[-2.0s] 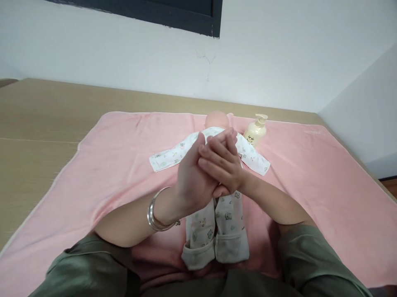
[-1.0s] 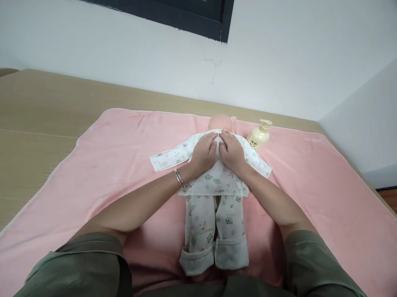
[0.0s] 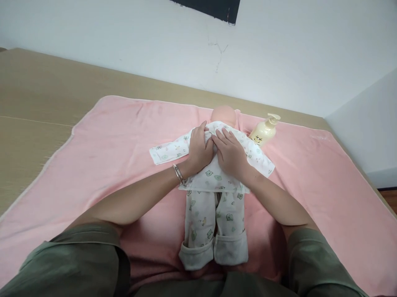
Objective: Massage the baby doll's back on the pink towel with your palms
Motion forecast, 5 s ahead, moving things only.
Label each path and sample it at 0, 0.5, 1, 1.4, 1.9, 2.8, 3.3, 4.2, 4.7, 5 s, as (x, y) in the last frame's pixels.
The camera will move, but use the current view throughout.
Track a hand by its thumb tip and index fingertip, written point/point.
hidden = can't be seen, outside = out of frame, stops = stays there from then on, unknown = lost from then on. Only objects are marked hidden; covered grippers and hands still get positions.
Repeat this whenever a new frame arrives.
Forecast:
left hand: (209, 138)/(208, 123) (210, 139)/(213, 129) (212, 138)/(215, 129) (216, 141)/(220, 133) (215, 136)/(216, 138) (217, 138)/(216, 132) (217, 139)/(217, 134) (219, 144)/(216, 135) (217, 140)/(214, 129) (218, 140)/(214, 129)
right hand: (219, 146)/(212, 136) (218, 148)/(215, 136) (222, 140)/(230, 129) (222, 143)/(225, 132) (223, 143)/(226, 134) (225, 135)/(229, 131) (225, 136)/(228, 131) (225, 138)/(231, 129) (224, 142)/(227, 131) (228, 136)/(230, 130)

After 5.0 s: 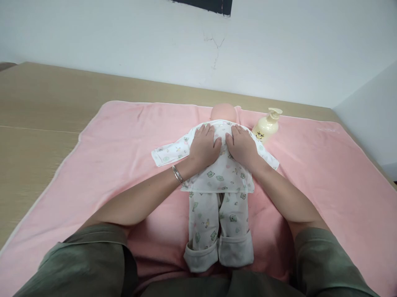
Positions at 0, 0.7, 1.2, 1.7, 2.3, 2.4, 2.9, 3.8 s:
left hand: (219, 138)/(214, 127) (221, 142)/(214, 131) (220, 141)/(218, 132) (218, 140)/(218, 129) (216, 141)/(215, 129) (216, 141)/(216, 129) (218, 139)/(218, 129) (251, 95)/(268, 104)
right hand: (229, 134)/(231, 128) (228, 135)/(232, 127) (227, 140)/(229, 130) (225, 141)/(226, 130) (224, 142)/(220, 129) (224, 141)/(220, 125) (225, 141)/(219, 130) (263, 117)/(263, 107)

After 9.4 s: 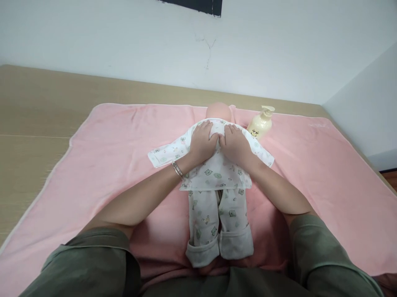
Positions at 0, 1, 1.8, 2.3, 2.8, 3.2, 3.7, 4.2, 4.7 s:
left hand: (213, 135)/(214, 125) (215, 134)/(215, 130) (215, 135)/(215, 130) (215, 135)/(215, 125) (215, 135)/(216, 126) (215, 135)/(216, 126) (217, 136)/(217, 137) (218, 139)/(218, 130) (218, 140)/(217, 132)
right hand: (221, 136)/(224, 127) (222, 137)/(220, 137) (223, 137)/(219, 137) (222, 134)/(223, 125) (222, 134)/(222, 124) (223, 134)/(221, 124) (223, 139)/(222, 139) (224, 139)/(222, 132) (224, 134)/(226, 125)

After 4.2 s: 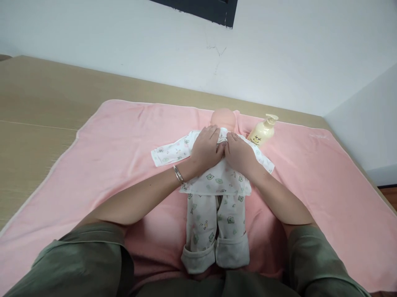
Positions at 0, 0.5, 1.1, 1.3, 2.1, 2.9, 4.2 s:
right hand: (227, 143)/(226, 135) (227, 138)/(230, 129) (225, 137)/(229, 127) (224, 140)/(225, 135) (221, 145)/(223, 134) (224, 141)/(227, 131) (225, 145)/(226, 147)

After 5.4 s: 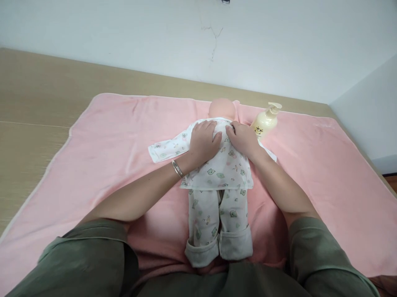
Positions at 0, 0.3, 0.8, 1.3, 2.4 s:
left hand: (218, 132)/(217, 124) (217, 132)/(215, 123) (216, 132)/(216, 125) (216, 131)/(217, 126) (246, 120)/(247, 113)
right hand: (228, 125)/(229, 131) (226, 130)/(225, 121) (225, 130)/(222, 120) (222, 135)/(217, 126) (280, 104)/(279, 84)

